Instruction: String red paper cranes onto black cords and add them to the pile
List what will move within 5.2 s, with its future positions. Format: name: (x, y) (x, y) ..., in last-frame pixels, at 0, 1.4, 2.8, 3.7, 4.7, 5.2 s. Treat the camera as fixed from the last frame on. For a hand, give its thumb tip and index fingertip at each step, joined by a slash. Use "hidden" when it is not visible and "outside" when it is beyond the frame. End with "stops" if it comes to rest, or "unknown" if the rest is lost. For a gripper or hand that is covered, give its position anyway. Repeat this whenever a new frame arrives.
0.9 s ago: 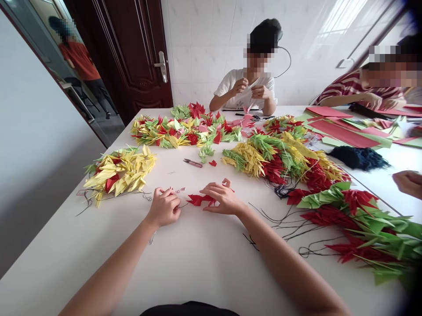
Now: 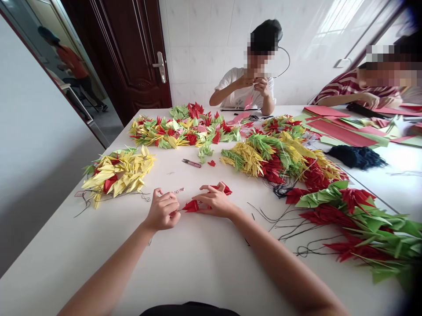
red paper crane string on black cord: (203, 201) (206, 196) (207, 193) (207, 190) (200, 198) (199, 198)
left hand: (173, 209)/(172, 214) (167, 207)/(166, 213) (169, 208)/(166, 214) (165, 212)/(177, 196) (173, 221)/(171, 190) (171, 209)/(172, 214)
right hand: (196, 209)/(194, 199) (204, 201)/(202, 194) (199, 207)/(192, 203) (224, 180)/(216, 179) (194, 204)/(193, 204) (197, 201)/(195, 201)

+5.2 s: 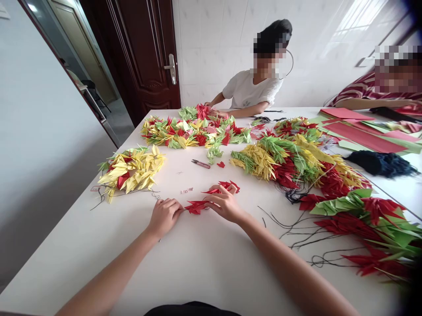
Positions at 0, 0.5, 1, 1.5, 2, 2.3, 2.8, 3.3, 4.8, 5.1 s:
red paper crane string on black cord: (208, 198) (208, 198) (212, 193) (209, 197) (203, 201) (202, 202) (202, 203) (202, 204) (203, 200) (207, 195)
left hand: (181, 207)/(182, 213) (146, 211)/(145, 217) (164, 223)/(164, 232) (152, 230)/(151, 239) (131, 232)/(133, 235) (165, 223)/(163, 214) (165, 216)/(166, 221) (164, 219)/(165, 223) (158, 222)/(158, 226) (160, 223)/(159, 228)
right hand: (207, 202)/(204, 201) (207, 201)/(205, 203) (189, 244)/(184, 205) (188, 224)/(184, 215) (197, 222)/(193, 202) (196, 211)/(192, 200) (199, 209)/(197, 209) (197, 207)/(197, 208) (199, 205)/(201, 201) (191, 219)/(184, 212)

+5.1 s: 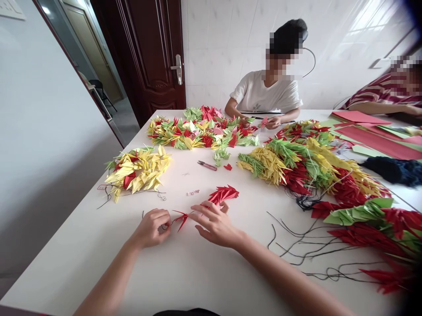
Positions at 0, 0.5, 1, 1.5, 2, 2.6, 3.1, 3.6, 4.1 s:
red paper crane string on black cord: (215, 198) (214, 201) (217, 198) (213, 201) (213, 199) (213, 197) (211, 200) (206, 210) (209, 216)
left hand: (166, 225)/(166, 230) (172, 233)/(173, 238) (167, 231)/(164, 236) (165, 227)/(165, 231) (162, 209)/(162, 210) (189, 223)/(177, 194) (195, 211)/(200, 203) (189, 208)/(196, 210) (197, 231)/(201, 219)
right hand: (198, 222)/(191, 215) (198, 222)/(190, 221) (211, 209)/(204, 212) (220, 202)/(211, 199) (233, 198)/(220, 185) (228, 203)/(228, 183) (223, 199)/(220, 196) (220, 203)/(215, 205) (223, 222)/(219, 217)

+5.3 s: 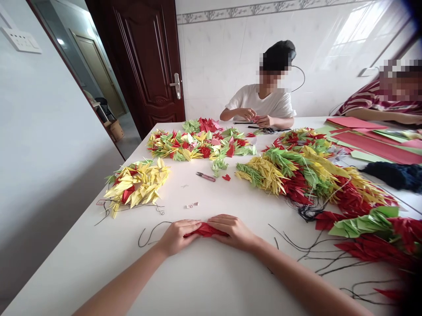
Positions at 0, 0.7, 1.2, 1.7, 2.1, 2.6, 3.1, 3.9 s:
left hand: (198, 234)/(205, 226) (195, 239)/(204, 221) (196, 258)/(203, 222) (195, 255)/(201, 217) (172, 238)/(177, 201) (170, 226)/(170, 228) (161, 228)/(162, 229) (171, 232)/(172, 237)
right hand: (212, 237)/(204, 225) (212, 232)/(200, 218) (211, 251)/(198, 219) (211, 246)/(199, 219) (214, 248)/(201, 215) (187, 246)/(181, 220) (195, 238)/(193, 222) (197, 241)/(193, 217)

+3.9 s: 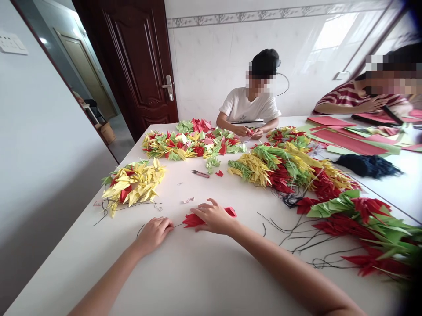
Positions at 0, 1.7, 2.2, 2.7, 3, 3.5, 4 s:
red paper crane string on black cord: (206, 217) hidden (379, 214) (370, 215) (370, 215) (370, 215) hidden
left hand: (170, 225)/(171, 230) (199, 266)/(215, 267) unknown

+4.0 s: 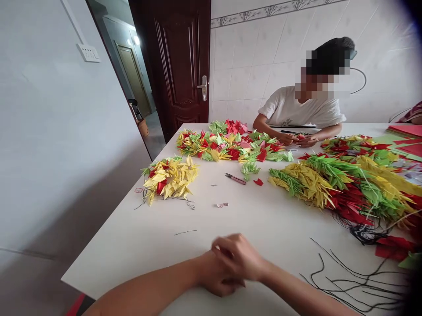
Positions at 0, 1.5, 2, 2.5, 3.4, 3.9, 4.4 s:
yellow paper crane string on black cord: (178, 178) (175, 166) (219, 142) (239, 143) (315, 167) (309, 169) (273, 225)
right hand: (215, 250)/(211, 256) (171, 140)/(175, 143) (217, 39)/(210, 54) (263, 90)/(265, 96) (348, 103)/(341, 110) (376, 111)/(373, 117) (229, 246)/(229, 248)

